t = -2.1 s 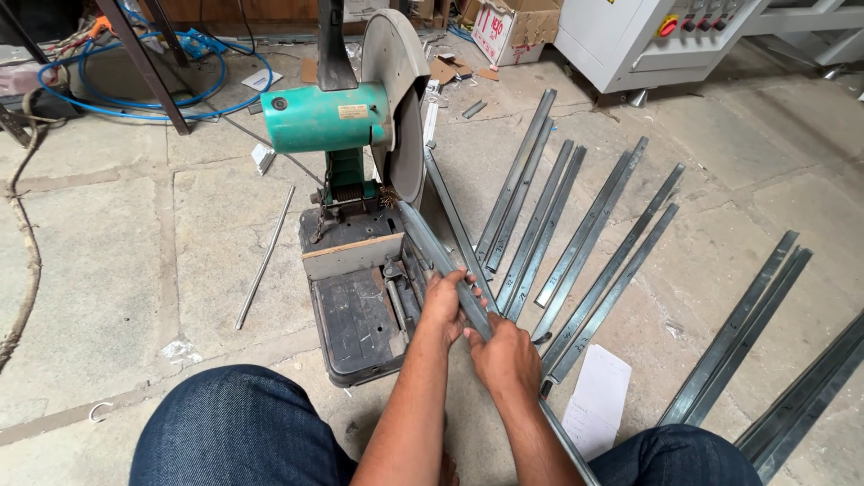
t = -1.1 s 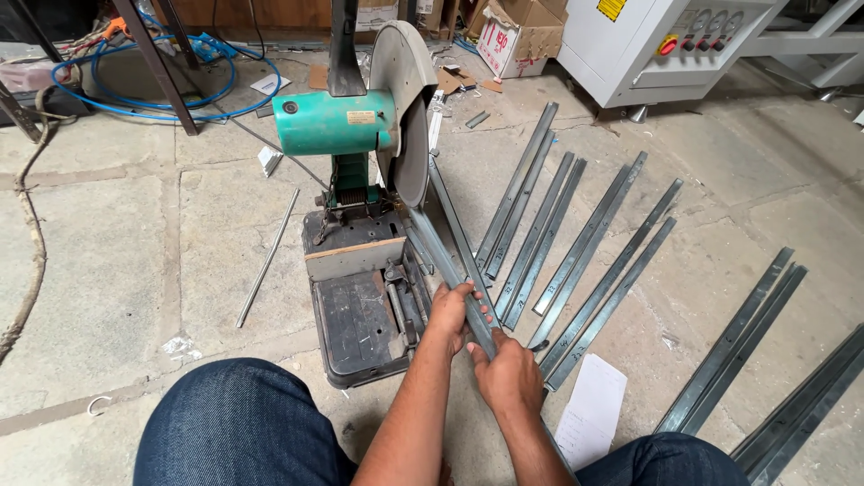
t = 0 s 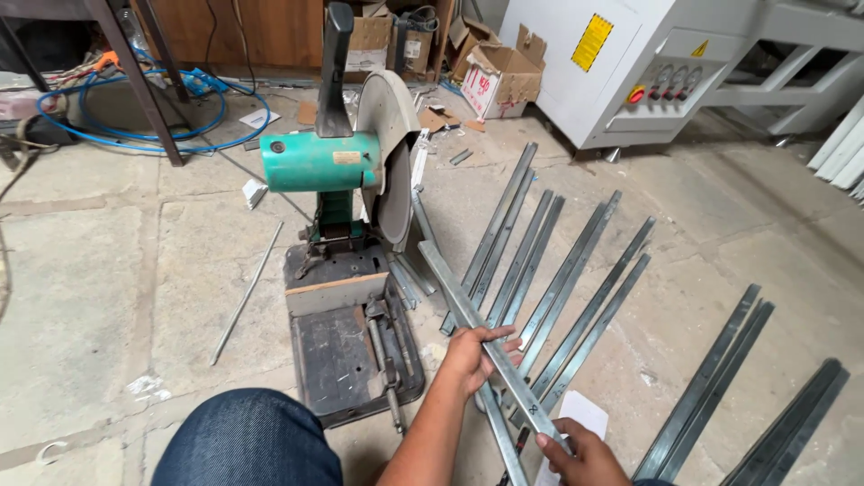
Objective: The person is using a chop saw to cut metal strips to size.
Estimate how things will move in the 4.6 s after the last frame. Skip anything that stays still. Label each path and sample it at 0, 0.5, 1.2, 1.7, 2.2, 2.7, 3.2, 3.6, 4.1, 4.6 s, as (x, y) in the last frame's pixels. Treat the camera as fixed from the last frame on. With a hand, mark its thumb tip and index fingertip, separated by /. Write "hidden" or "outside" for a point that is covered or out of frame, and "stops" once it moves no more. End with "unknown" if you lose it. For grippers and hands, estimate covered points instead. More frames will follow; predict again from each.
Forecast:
galvanized metal strip: (491, 348) (498, 325) (526, 364) (650, 395) (578, 399) (561, 392) (535, 373) (583, 345) (681, 388) (663, 374)
left hand: (492, 334)/(489, 331) (483, 309)/(486, 299) (480, 312)/(488, 308) (560, 383)/(536, 339) (552, 400)/(536, 357) (552, 407)/(537, 361) (555, 415)/(541, 350) (542, 295)/(533, 285) (721, 370)/(721, 357) (677, 345)/(683, 337)
right hand: (539, 437)/(550, 436) (553, 401)/(562, 395) (568, 420)/(583, 395) (620, 398)/(608, 370) (594, 438)/(608, 406) (588, 444)/(608, 418) (584, 444)/(606, 423) (656, 443)/(684, 433) (688, 442)/(717, 431) (703, 425)/(711, 422)

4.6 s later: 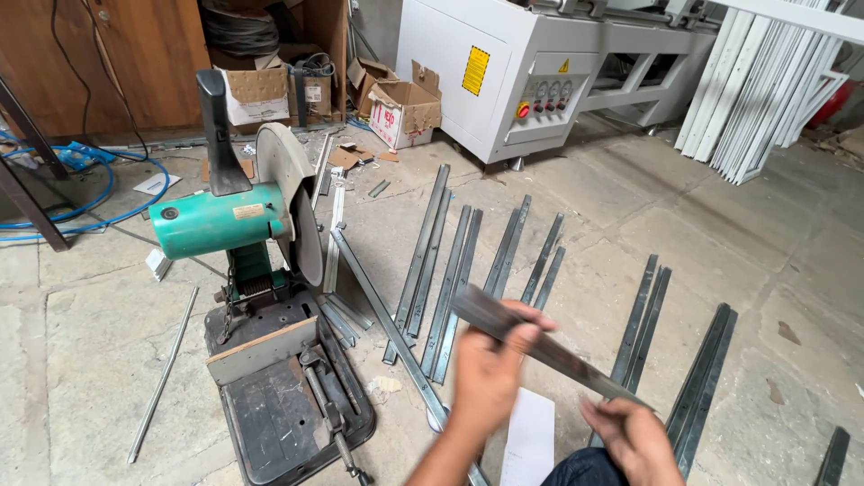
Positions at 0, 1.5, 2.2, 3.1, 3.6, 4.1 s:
galvanized metal strip: (553, 354) (449, 386) (379, 374) (370, 374) (363, 377) (360, 374)
left hand: (531, 326)/(538, 317) (434, 362)/(431, 358) (379, 348)/(383, 352) (374, 351)/(372, 351) (371, 352)/(367, 350) (363, 347)/(361, 351)
right hand: (607, 391)/(615, 386) (515, 466)/(519, 424) (413, 445)/(424, 439) (393, 432)/(407, 427) (388, 437)/(404, 424) (387, 437)/(405, 424)

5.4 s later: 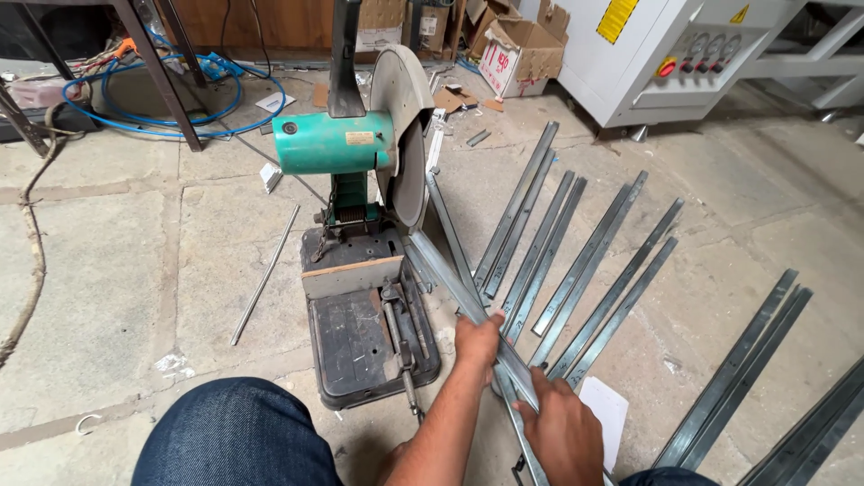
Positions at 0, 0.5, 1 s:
galvanized metal strip: (489, 331) (516, 331) (522, 311)
left hand: (500, 311)/(492, 312) (504, 310)/(509, 304) (511, 288)/(517, 290)
right hand: (514, 405)/(534, 370) (555, 406)/(561, 398) (582, 401)/(597, 372)

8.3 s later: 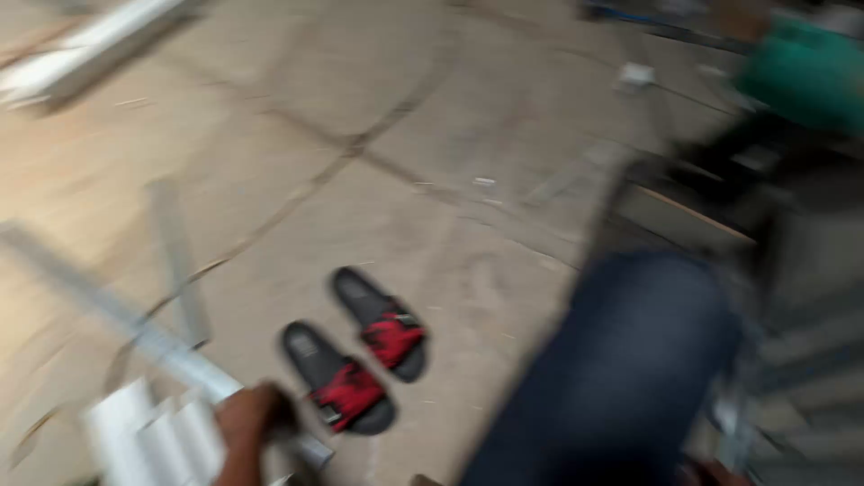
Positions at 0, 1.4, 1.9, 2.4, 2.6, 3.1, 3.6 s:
long galvanized metal channel: hidden (825, 412) (825, 412) (825, 412) (825, 412) (825, 412) (791, 353)
right hand: (661, 472)/(673, 473) outside outside outside outside (707, 484)/outside (690, 464)/(689, 455)

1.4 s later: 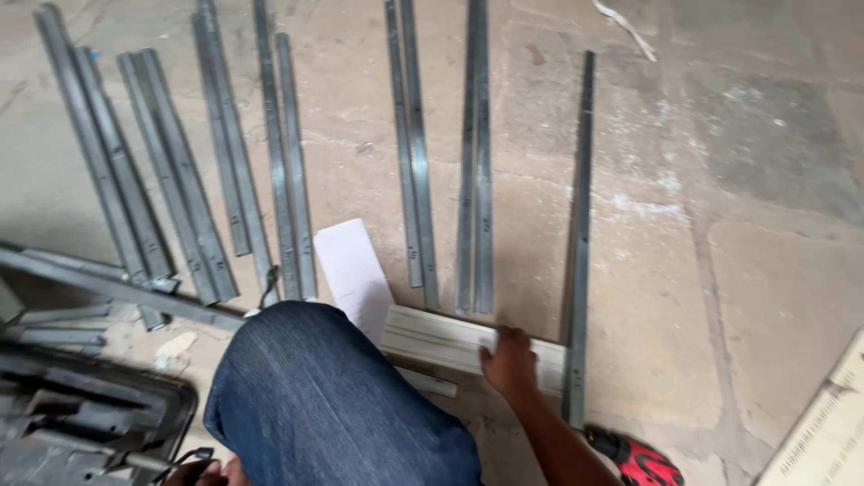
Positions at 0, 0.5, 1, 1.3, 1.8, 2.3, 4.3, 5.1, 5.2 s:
long galvanized metal channel: (203, 313) (203, 313) (203, 313) (203, 313) (203, 313) (124, 351) outside stops
galvanized metal strip: hidden hidden hidden hidden hidden hidden (81, 329) (88, 356) (84, 356)
right hand: (484, 352)/(506, 332) (408, 367)/(429, 324) (413, 359)/(428, 320) (418, 359)/(433, 323) (319, 359)/(323, 326) (298, 388)/(295, 378) (160, 358)/(205, 279) (96, 393)/(126, 341) (94, 395)/(124, 341)

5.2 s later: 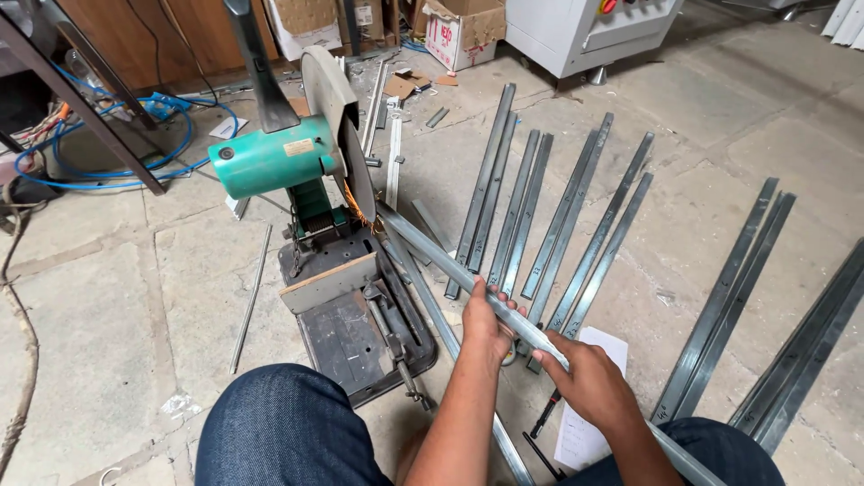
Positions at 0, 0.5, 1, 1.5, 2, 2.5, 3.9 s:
galvanized metal strip: (517, 323) (517, 325) (513, 320) (502, 311) (517, 315) (510, 309) (498, 313)
left hand: (476, 278)/(494, 290) (482, 277)/(494, 288) (473, 287)/(500, 291) (493, 286)/(496, 290) (499, 289)/(497, 285) (496, 287)/(494, 282) (493, 293)/(495, 296)
right hand: (536, 355)/(550, 335) (534, 354)/(549, 334) (537, 363)/(545, 341) (528, 380)/(564, 379) (549, 368)/(573, 368) (546, 364)/(569, 365) (550, 378)/(567, 360)

